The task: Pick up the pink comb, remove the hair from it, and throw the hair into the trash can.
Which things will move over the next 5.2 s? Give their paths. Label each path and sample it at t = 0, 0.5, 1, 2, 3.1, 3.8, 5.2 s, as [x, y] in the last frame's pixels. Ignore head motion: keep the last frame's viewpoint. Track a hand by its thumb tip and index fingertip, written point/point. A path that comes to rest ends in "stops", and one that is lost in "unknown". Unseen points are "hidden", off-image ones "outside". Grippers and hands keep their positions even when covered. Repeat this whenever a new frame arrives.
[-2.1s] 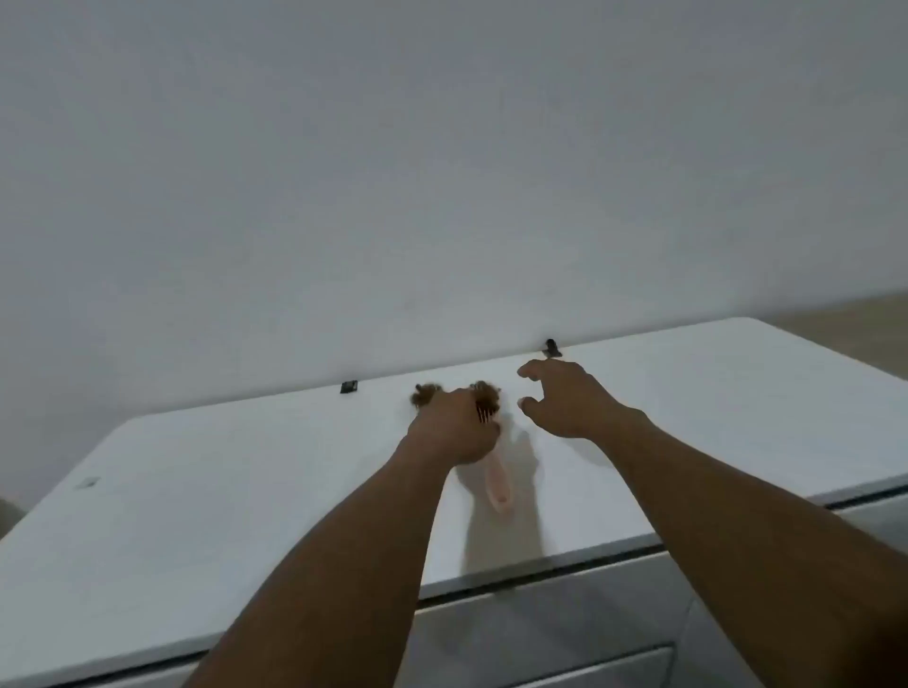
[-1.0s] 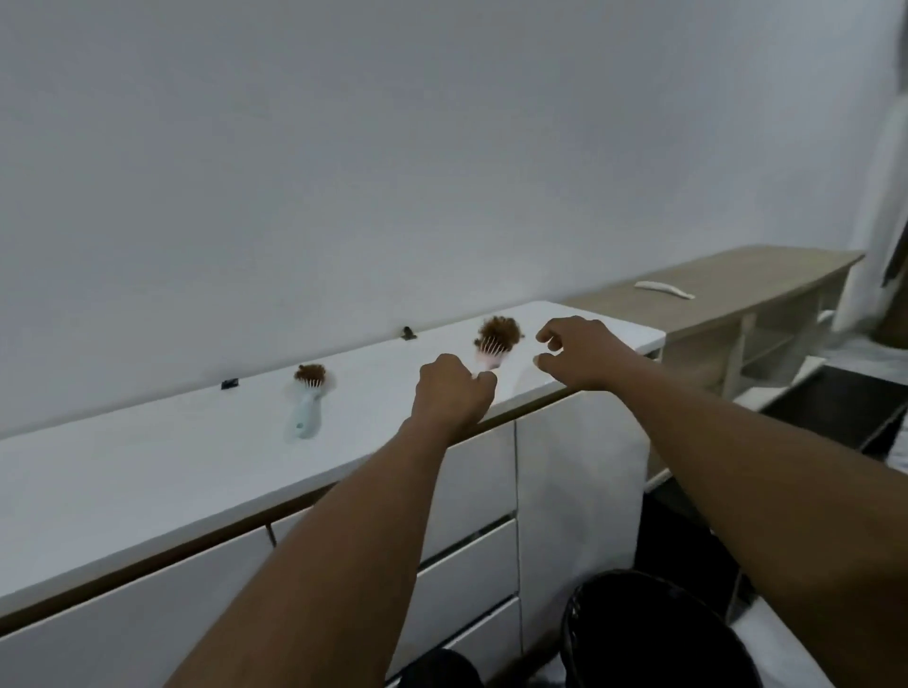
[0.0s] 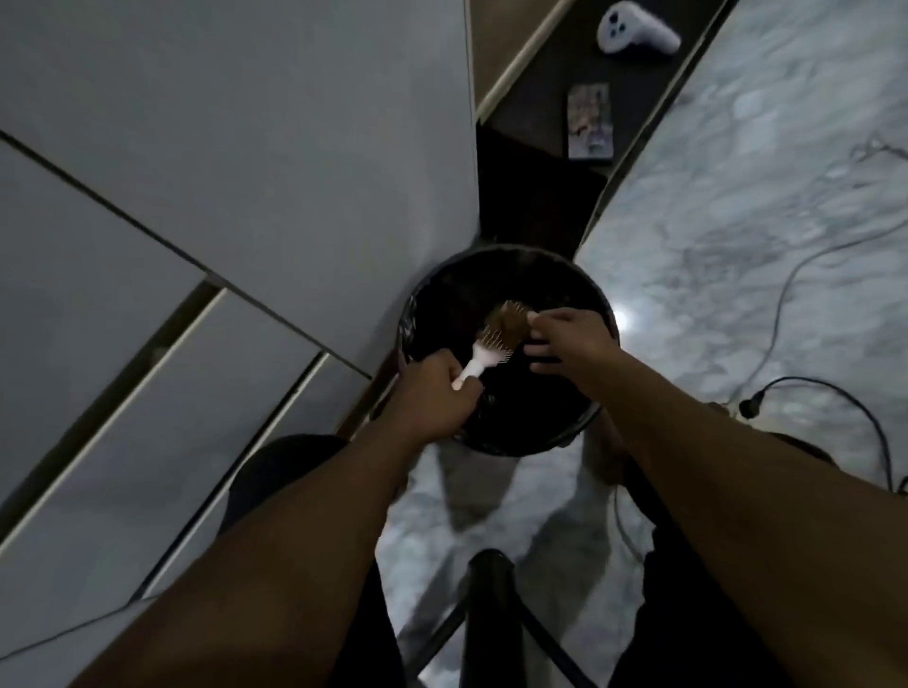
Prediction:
pink comb: [472, 370] [471, 371] [476, 355] [469, 346] [471, 348] [462, 340] [464, 342]
clump of brown hair: [508, 322] [498, 332] [511, 306] [505, 318] [502, 307] [496, 307] hidden
left hand: [472, 377]/[455, 387] [473, 382]/[459, 383] [479, 365]/[472, 365] [476, 355]/[470, 357] [479, 356]/[473, 358] [469, 348]/[463, 349] [472, 350]/[466, 354]
right hand: [528, 317]/[532, 323] [506, 333]/[514, 338] [496, 309]/[517, 291] [509, 314]/[510, 311] [484, 312]/[496, 307] [478, 320]/[486, 313] [527, 295]/[519, 320]

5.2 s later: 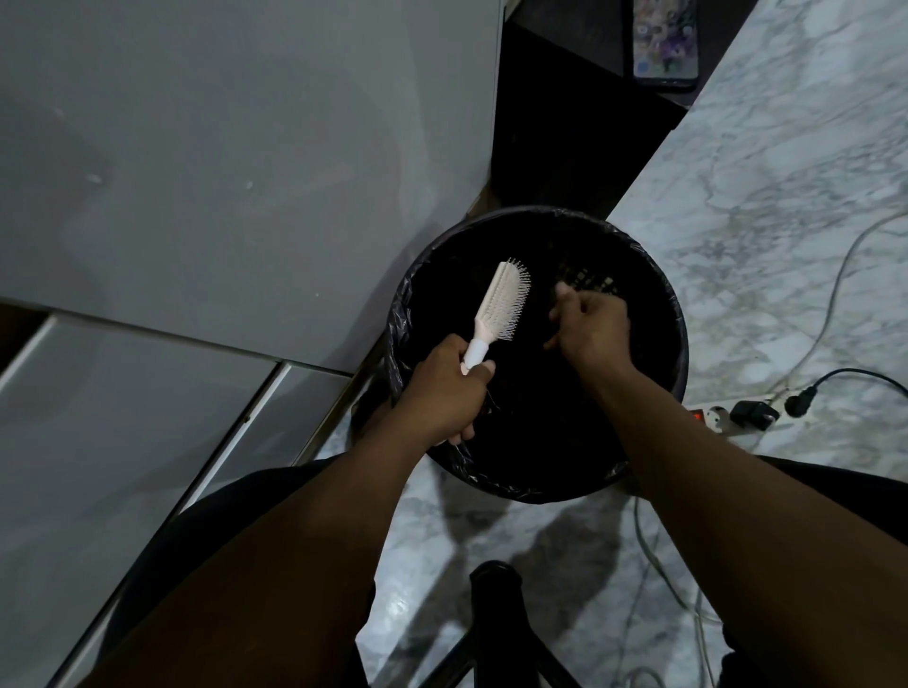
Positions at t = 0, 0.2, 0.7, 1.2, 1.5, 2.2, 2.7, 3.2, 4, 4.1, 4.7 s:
pink comb: [478, 348] [480, 349] [486, 353] [496, 349] [496, 348] [484, 345] [491, 346] [500, 351] [485, 347] [496, 318] hidden
left hand: [490, 360]/[481, 363] [491, 359]/[482, 362] [499, 363]/[490, 365] [510, 361]/[503, 366] [507, 359]/[501, 366] [498, 354]/[495, 359] [505, 358]/[500, 362] [513, 366]/[512, 367] [502, 355]/[490, 390] [516, 329]/[504, 368] unknown
right hand: [563, 281]/[551, 316] [512, 293]/[521, 301] [508, 299]/[513, 319] [520, 284]/[522, 304] [563, 286]/[549, 304] [496, 287]/[501, 297] [519, 267]/[527, 296] [554, 285]/[545, 306] [551, 310]/[550, 288] [565, 285]/[561, 283] unknown

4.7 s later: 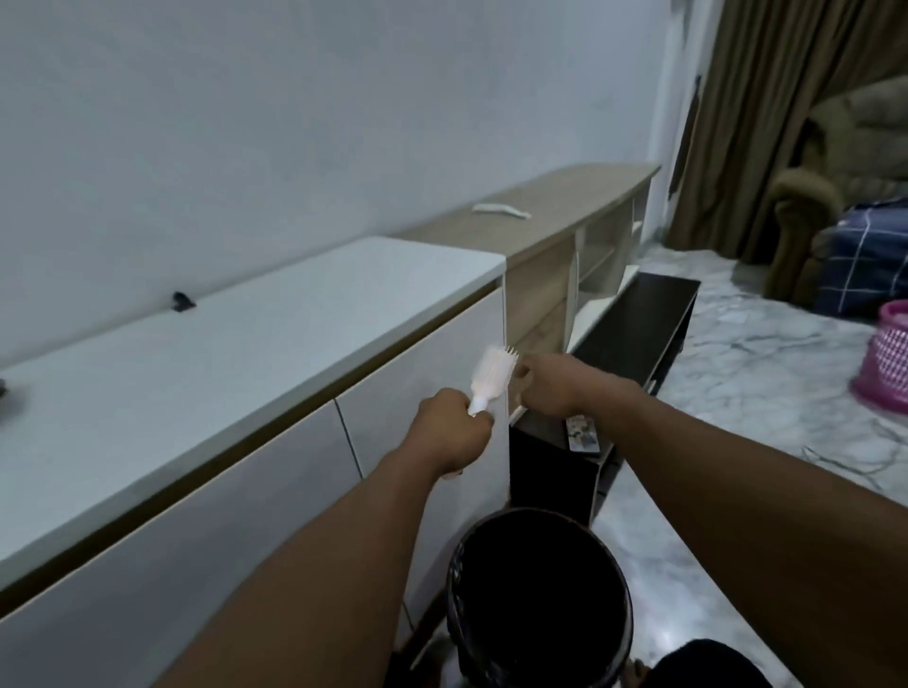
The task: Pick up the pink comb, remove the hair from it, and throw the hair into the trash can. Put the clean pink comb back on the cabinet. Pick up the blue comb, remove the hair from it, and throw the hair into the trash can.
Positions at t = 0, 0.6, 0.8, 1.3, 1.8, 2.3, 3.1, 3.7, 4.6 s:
pink comb: [478, 406] [400, 311] [374, 296] [239, 313] [146, 356] [141, 372] [137, 384] stops
light blue comb: hidden outside outside outside outside outside outside outside [459, 348]
clump of brown hair: hidden outside outside outside outside outside outside outside [490, 277]
left hand: [490, 407]/[476, 415] [410, 316]/[396, 320] [382, 295]/[370, 300] [241, 311]/[233, 318] [161, 358]/[124, 379] [155, 368]/[123, 375] outside outside [476, 366]/[445, 363]
right hand: [526, 394]/[517, 372] [455, 298]/[450, 269] [432, 270]/[426, 252] [291, 278]/[285, 260] [192, 322]/[175, 307] [181, 346]/[152, 338] [56, 352]/[51, 354] outside/[5, 286] [486, 291]/[495, 300]

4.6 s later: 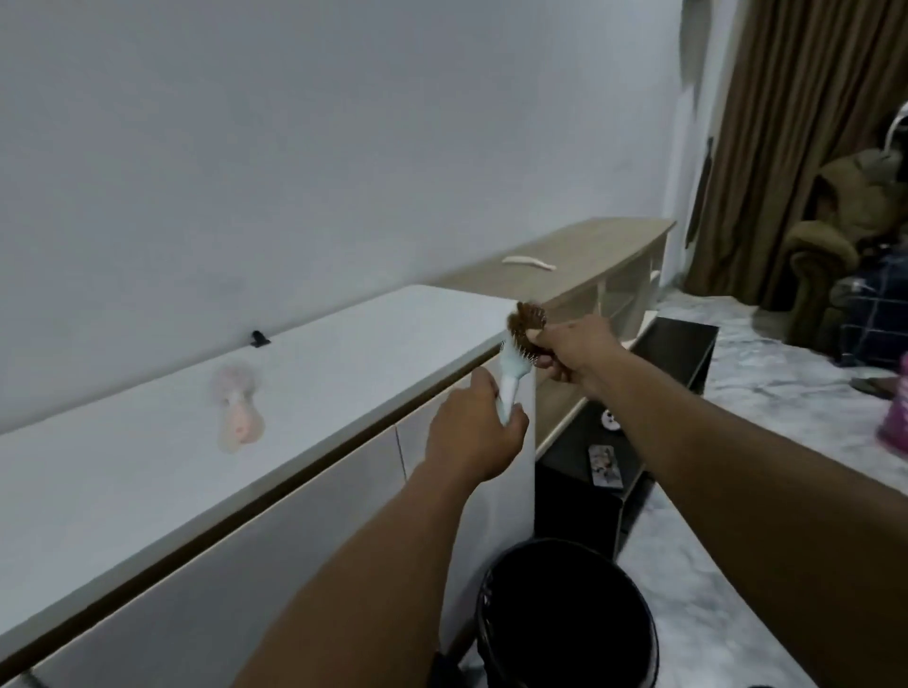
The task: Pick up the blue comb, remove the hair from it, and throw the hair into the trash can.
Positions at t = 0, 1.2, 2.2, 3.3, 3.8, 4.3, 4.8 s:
light blue comb: [508, 384] [538, 638] [549, 631] [547, 619] [551, 630] [542, 626] [543, 621]
clump of brown hair: [531, 326] [550, 594] [559, 584] [567, 584] [571, 587] [562, 583] [567, 588]
left hand: [523, 400]/[496, 397] [547, 645]/[542, 661] [554, 634]/[550, 657] [553, 627]/[544, 640] [557, 641]/[544, 645] [548, 637]/[539, 645] [548, 633]/[538, 641]
right hand: [528, 338]/[535, 345] [568, 606]/[565, 612] [550, 586]/[556, 585] [575, 576]/[576, 582] [562, 572]/[568, 582] [546, 589]/[558, 564] [570, 585]/[578, 587]

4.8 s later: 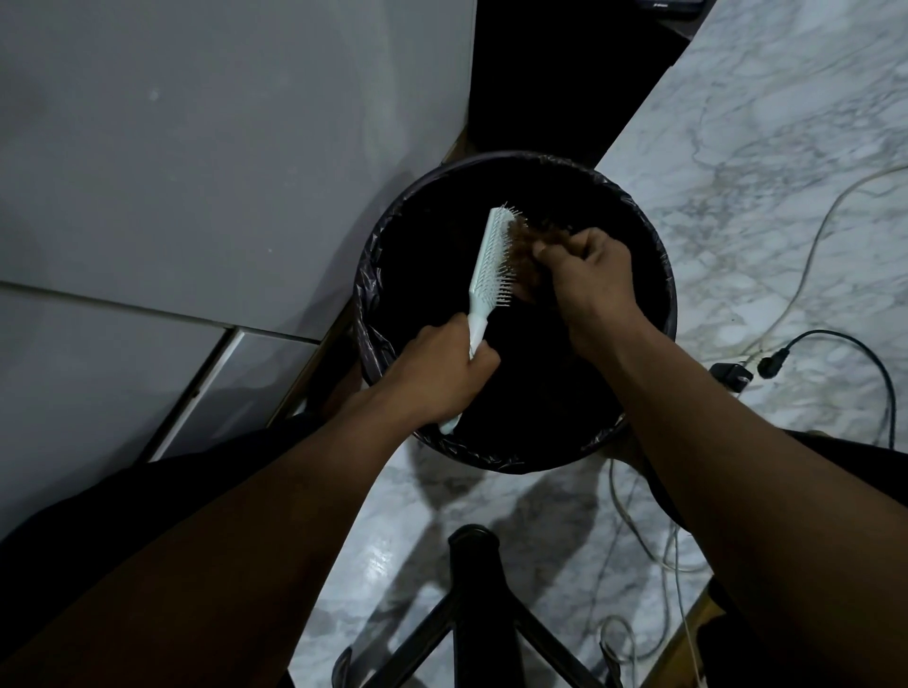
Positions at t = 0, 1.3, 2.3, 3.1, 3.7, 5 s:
left hand: [488, 341]/[468, 352] [490, 338]/[469, 348] [483, 329]/[461, 330] [497, 337]/[474, 342] [472, 326]/[452, 330] [497, 337]/[482, 364]
right hand: [535, 251]/[554, 257] [557, 260]/[546, 245] [506, 243]/[488, 278] [552, 199]/[519, 226] [541, 236]/[559, 277] [532, 218]/[535, 252]

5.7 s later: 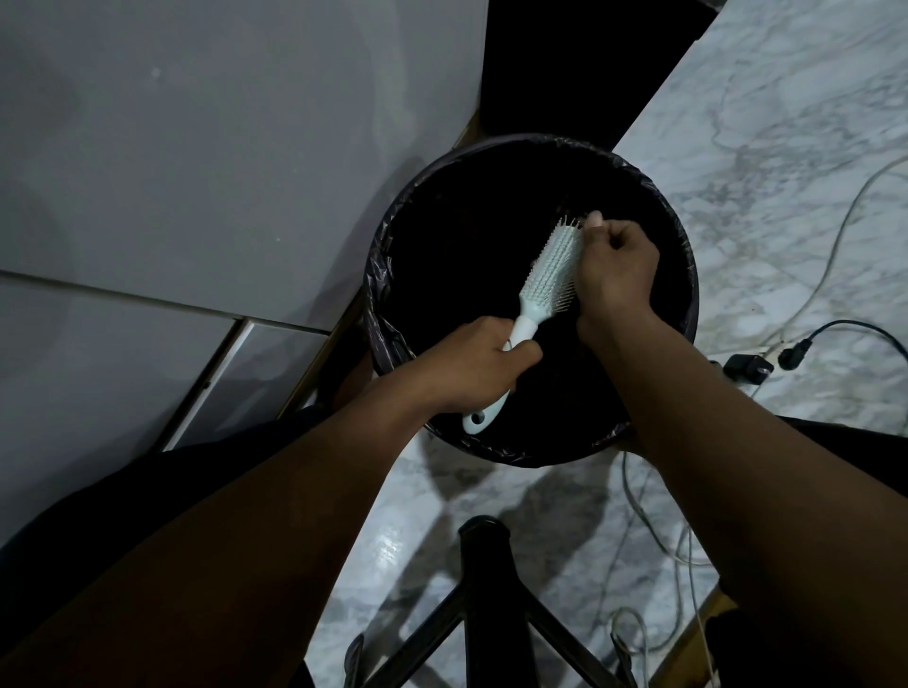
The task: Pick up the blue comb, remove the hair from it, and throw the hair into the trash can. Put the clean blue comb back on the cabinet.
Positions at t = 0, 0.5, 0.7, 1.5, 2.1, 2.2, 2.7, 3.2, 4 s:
light blue comb: [528, 321] [504, 314] [507, 311] [446, 193] hidden hidden hidden hidden hidden
left hand: [533, 343]/[517, 371] [518, 329]/[505, 356] [522, 326]/[502, 353] [490, 248]/[429, 270] unknown
right hand: [596, 212]/[583, 237] [509, 243]/[533, 252] [558, 222]/[553, 254] [632, 176]/[646, 175] unknown

